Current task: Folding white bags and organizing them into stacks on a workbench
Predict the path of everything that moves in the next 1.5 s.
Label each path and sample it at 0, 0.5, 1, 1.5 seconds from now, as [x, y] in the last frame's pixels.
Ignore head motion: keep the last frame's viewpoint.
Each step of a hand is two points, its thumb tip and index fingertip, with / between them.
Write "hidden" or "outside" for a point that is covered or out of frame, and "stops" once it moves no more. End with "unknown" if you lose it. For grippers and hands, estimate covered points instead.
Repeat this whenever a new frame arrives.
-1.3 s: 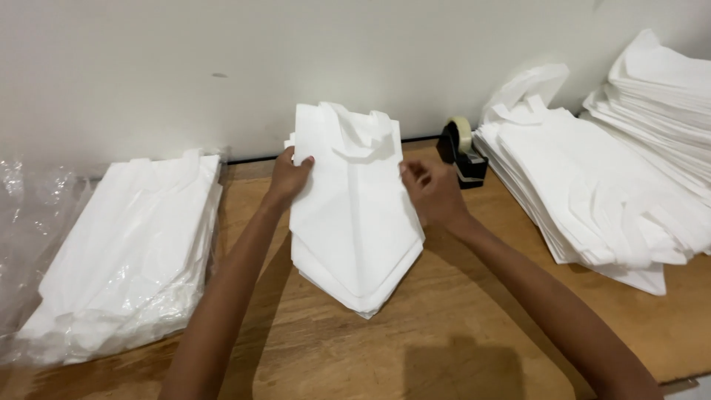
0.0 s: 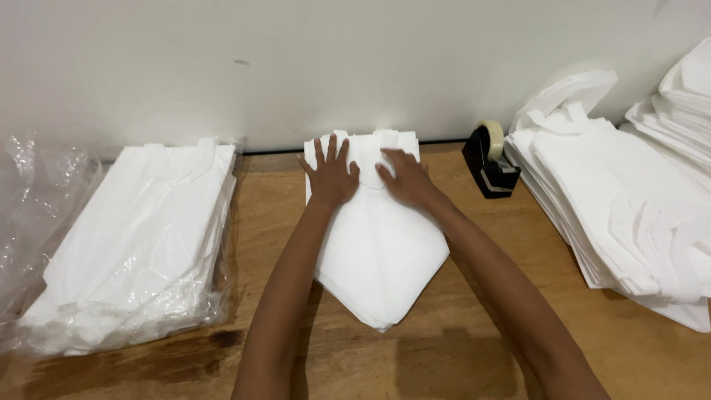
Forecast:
left hand: [353, 165]/[346, 143] [348, 165]/[337, 142] [335, 156]/[334, 142] [330, 150]/[323, 130]
right hand: [376, 168]/[380, 154] [377, 167]/[384, 141] [378, 163]/[390, 143] [383, 155]/[394, 136]

